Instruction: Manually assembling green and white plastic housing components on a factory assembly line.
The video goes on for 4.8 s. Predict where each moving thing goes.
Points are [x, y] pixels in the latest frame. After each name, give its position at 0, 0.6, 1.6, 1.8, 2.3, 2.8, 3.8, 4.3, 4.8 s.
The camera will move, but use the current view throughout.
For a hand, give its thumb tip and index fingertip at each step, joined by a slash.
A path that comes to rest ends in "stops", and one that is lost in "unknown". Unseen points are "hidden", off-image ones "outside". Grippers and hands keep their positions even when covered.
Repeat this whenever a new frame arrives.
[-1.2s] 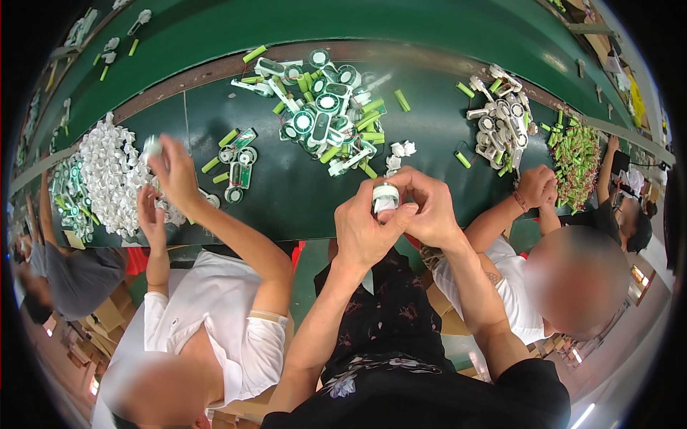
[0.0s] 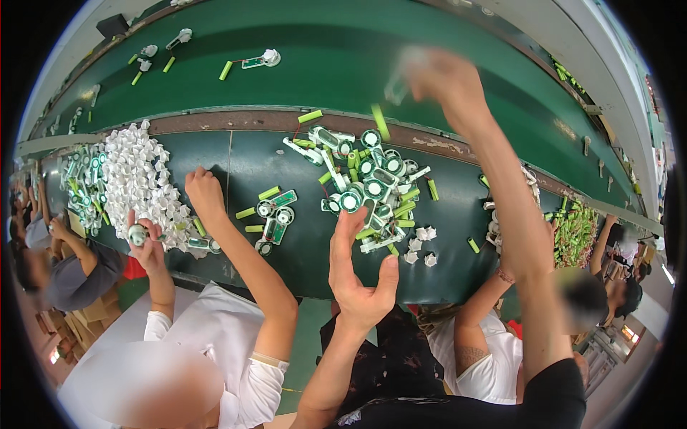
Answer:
green and white housing with battery: hidden hidden hidden [444, 189] [441, 233] [422, 257] [405, 258] [403, 263] [407, 274]
small white plastic cap: [430, 258] [430, 258] [441, 262] [446, 257] [465, 245] [442, 258] [431, 274] [414, 273] [413, 275]
left hand: [396, 256]/[338, 212] [387, 239]/[385, 224] [416, 179]/[419, 169] [434, 186]/[443, 179] [426, 234]/[426, 210] [424, 260]/[423, 246] [404, 271]/[407, 258] [405, 275]/[408, 262] [402, 283]/[405, 267]
right hand: [406, 66]/[405, 61] [463, 136]/[463, 129] [435, 267]/[442, 255] [440, 261]/[445, 250] [462, 247]/[466, 232] [431, 262]/[436, 245] [421, 280]/[434, 258] [406, 282]/[415, 261] [409, 288]/[413, 260]

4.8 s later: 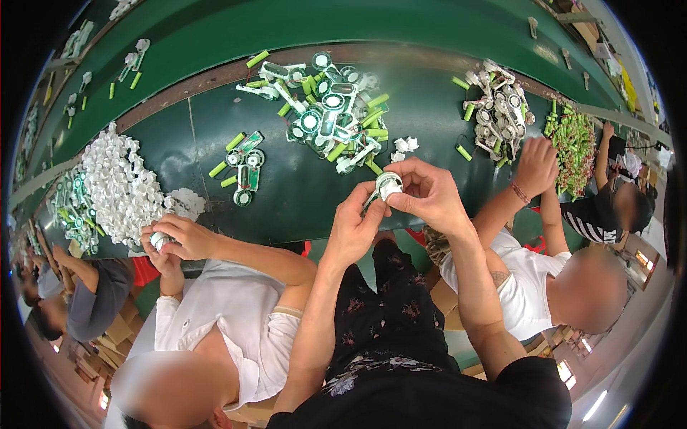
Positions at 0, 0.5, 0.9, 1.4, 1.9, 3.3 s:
green and white housing with battery: [384, 188] [383, 210] [387, 136] hidden hidden hidden
small white plastic cap: [392, 188] [382, 214] [398, 123] hidden hidden hidden
left hand: [383, 199]/[383, 184] [420, 216]/[391, 176] [405, 171]/[365, 127] [363, 156]/[350, 133] [324, 127]/[321, 121] [255, 142]/[262, 108]
right hand: [389, 199]/[386, 171] [379, 225]/[386, 198] [392, 142]/[390, 112] outside [444, 120]/[444, 114] [414, 157]/[417, 135]

